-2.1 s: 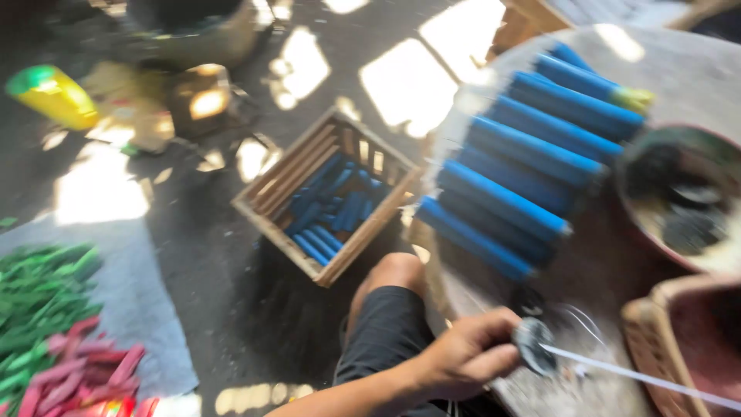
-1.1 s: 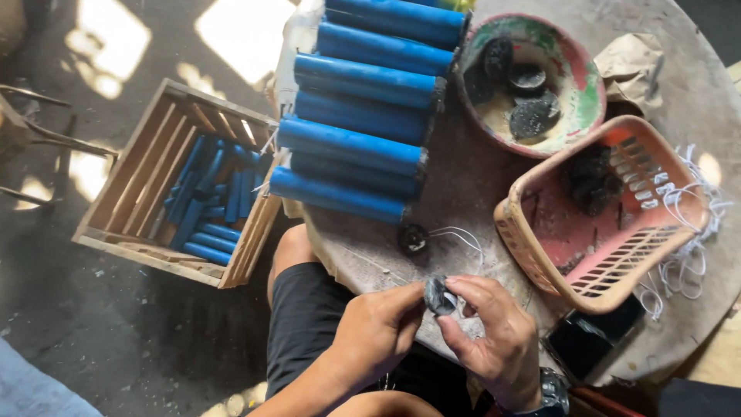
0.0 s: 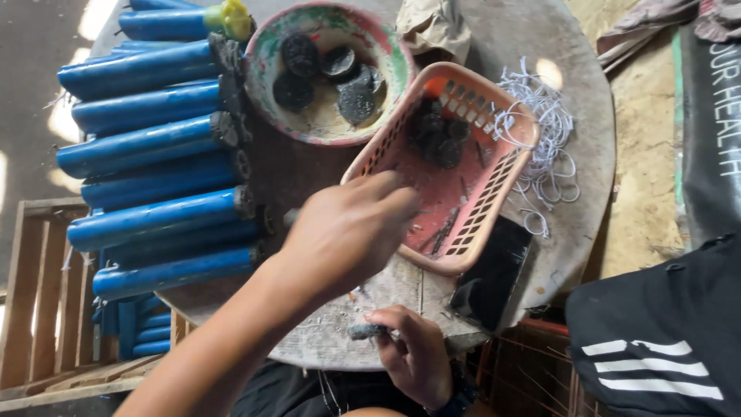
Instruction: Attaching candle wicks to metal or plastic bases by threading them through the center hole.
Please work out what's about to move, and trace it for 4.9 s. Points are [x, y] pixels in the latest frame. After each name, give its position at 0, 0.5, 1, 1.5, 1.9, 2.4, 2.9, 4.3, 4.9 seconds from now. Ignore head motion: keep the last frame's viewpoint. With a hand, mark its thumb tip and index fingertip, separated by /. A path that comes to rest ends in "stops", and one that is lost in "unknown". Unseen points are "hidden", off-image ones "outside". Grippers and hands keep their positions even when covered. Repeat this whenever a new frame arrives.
gray wax-crusted round base: [366, 331] [364, 330] [368, 326] [368, 307] [365, 306] [359, 315] [363, 326] [322, 294] [322, 294]
white looped wick: hidden hidden hidden hidden hidden hidden [408, 337] [348, 240] [348, 240]
wick threading hook tool: [293, 217] [417, 154] [359, 158] hidden hidden hidden hidden hidden hidden
left hand: [407, 219]/[396, 223] [484, 184]/[475, 192] [465, 162]/[471, 154] [331, 319]/[322, 321] [320, 327]/[312, 332] [325, 326]/[313, 330] [331, 339]/[321, 324] [293, 314]/[283, 293] [256, 340]/[258, 340]
right hand: [377, 333]/[371, 323] [387, 330]/[378, 318] [387, 330]/[377, 313] [372, 324]/[365, 295] [365, 326]/[359, 296] [357, 337]/[354, 300] [358, 353]/[350, 315] [465, 216]/[470, 186] [460, 158]/[471, 130]

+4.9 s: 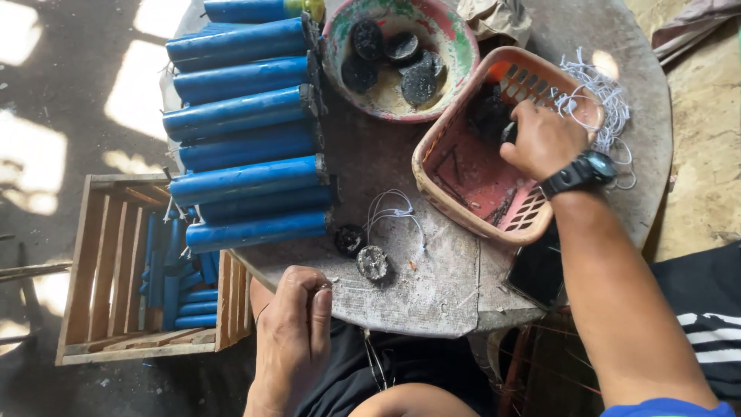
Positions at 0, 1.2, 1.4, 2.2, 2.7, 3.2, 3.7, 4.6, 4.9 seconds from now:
black round base: [509, 133] [392, 293] [388, 296] [336, 298] [340, 297] [373, 275] [386, 275] [337, 308] [350, 307]
white looped wick: hidden hidden hidden hidden [583, 119] [585, 148] [429, 207] [432, 264] [421, 291]
left hand: [323, 291]/[323, 293] [371, 296]/[364, 310] [373, 297]/[367, 310] [326, 306]/[336, 301] [335, 303]/[339, 302] [357, 295]/[365, 285] [367, 285]/[375, 282] [332, 317]/[332, 325] [347, 314]/[350, 314]
right hand: [506, 141]/[518, 116] [402, 312]/[385, 276] [397, 314]/[382, 283] [733, 139]/[725, 133] [600, 130]/[607, 129] [662, 198]/[647, 201] [494, 246]/[484, 246] [515, 224]/[508, 223] [508, 232]/[504, 228]

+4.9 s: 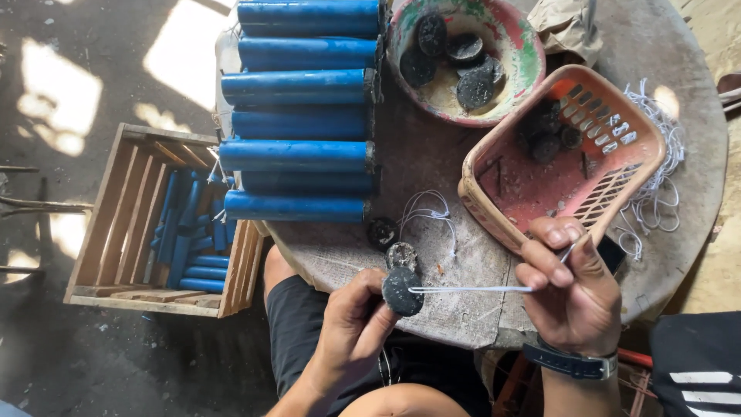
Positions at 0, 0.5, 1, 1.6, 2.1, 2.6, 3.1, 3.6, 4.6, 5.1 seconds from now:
black round base: [402, 292] [433, 292] [450, 274] [476, 286] [481, 284] [472, 286] [465, 271] [453, 270] [452, 273] [457, 277]
white looped wick: [475, 290] hidden hidden hidden hidden hidden [475, 300] [463, 282] [456, 281] [463, 287]
small nail: hidden hidden hidden hidden hidden hidden [476, 252] [456, 256] [456, 263] [454, 268]
left hand: [399, 298]/[400, 299] [421, 301]/[431, 289] [444, 298]/[450, 300] [527, 200]/[513, 207] [523, 215]/[504, 222] [573, 178]/[567, 172] [468, 248]/[466, 253] [445, 249]/[441, 256] [446, 256]/[438, 264] [452, 272]/[443, 271]
right hand: [581, 246]/[576, 241] [438, 310]/[441, 275] [484, 275]/[464, 259] [507, 284]/[490, 273] [511, 283]/[493, 271] [493, 284]/[483, 268] [487, 275]/[474, 242] [469, 284]/[463, 242] [468, 293]/[461, 245] [466, 287]/[460, 250]

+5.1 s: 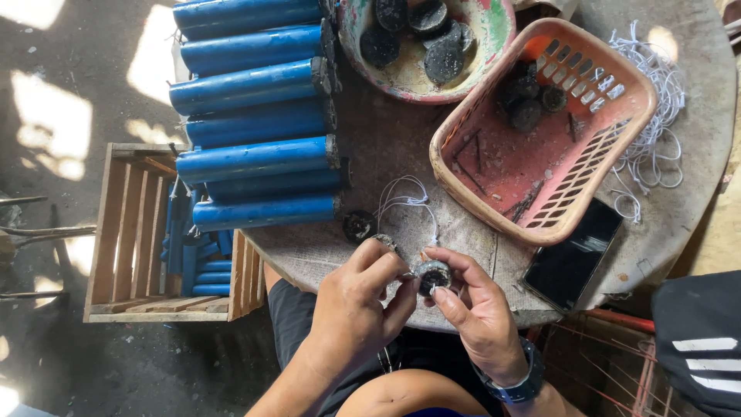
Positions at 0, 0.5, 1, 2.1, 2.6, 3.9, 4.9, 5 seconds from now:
black round base: [432, 278] [425, 295] [427, 349] [419, 260] stops
dark gray round base: hidden hidden hidden hidden [502, 241] [372, 291] [362, 288] [364, 288]
white looped wick: [434, 290] [427, 301] [439, 292] [434, 230] stops
small nail: [416, 276] [425, 296] hidden hidden hidden hidden hidden hidden
left hand: [414, 280]/[403, 281] [416, 296]/[407, 298] [417, 341]/[407, 331] [355, 289]/[344, 263] [343, 292]/[352, 273] [355, 300]/[363, 298] [358, 295]/[363, 289] [360, 295]/[365, 290]
right hand: [435, 291]/[429, 251] [455, 316]/[431, 255] [469, 331]/[435, 265] [522, 126]/[557, 96] [526, 275]/[506, 204] [682, 145]/[711, 123] [679, 211]/[668, 200] [677, 215]/[662, 204]

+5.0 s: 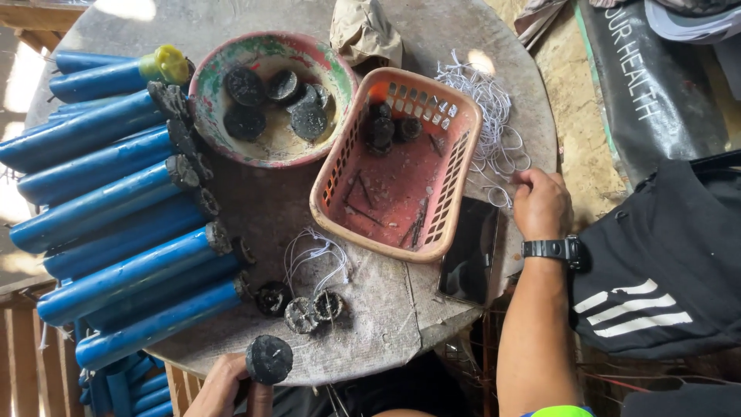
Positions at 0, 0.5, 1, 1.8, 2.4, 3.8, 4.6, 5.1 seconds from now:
dark gray round base: [269, 359] [269, 362] [316, 333] [225, 389] [293, 360] [354, 319] [355, 319] [348, 327]
white looped wick: [498, 195] [508, 168] [370, 323] [338, 321] [376, 299] hidden hidden hidden
wick threading hook tool: hidden hidden hidden hidden hidden hidden [372, 137] [344, 155]
left hand: [265, 368]/[270, 360] [268, 370]/[270, 366] [302, 350]/[306, 342] [226, 400]/[234, 390] [290, 370]/[296, 373] [304, 310]/[301, 309] [431, 144]/[431, 150] [412, 155]/[420, 154]
right hand: [526, 189]/[513, 183] [525, 172]/[530, 165] [411, 315]/[403, 306] [398, 303]/[395, 299] [435, 263]/[443, 250] [366, 322]/[357, 313] [366, 322]/[358, 315] [358, 330]/[351, 321]

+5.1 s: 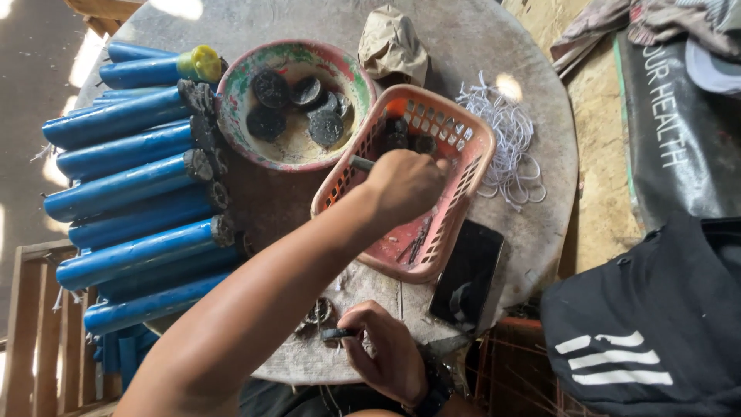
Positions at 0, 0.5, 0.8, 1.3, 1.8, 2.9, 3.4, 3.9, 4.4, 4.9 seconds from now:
dark gray round base: [338, 334] [354, 324] [339, 330] [320, 343] [316, 344] outside [218, 345] [284, 291] stops
white looped wick: hidden hidden [348, 332] [328, 343] [320, 350] [297, 383] [255, 312] [311, 265] stops
wick threading hook tool: [362, 163] hidden hidden hidden hidden hidden hidden hidden [225, 369] hidden
left hand: [429, 172]/[437, 172] [331, 257]/[321, 255] [292, 347]/[285, 347] [292, 347]/[273, 354] [299, 350]/[273, 356] outside [189, 365]/[200, 355] [267, 324]/[268, 318] [242, 362]/[235, 347] [258, 341]/[260, 339]
right hand: [346, 338]/[343, 328] [364, 320]/[358, 310] [349, 330]/[346, 311] [344, 343]/[337, 320] [335, 349]/[326, 325] [365, 324]/[353, 316] [353, 322]/[345, 289] [416, 210]/[409, 196] [403, 145]/[402, 132] [345, 303]/[336, 281]

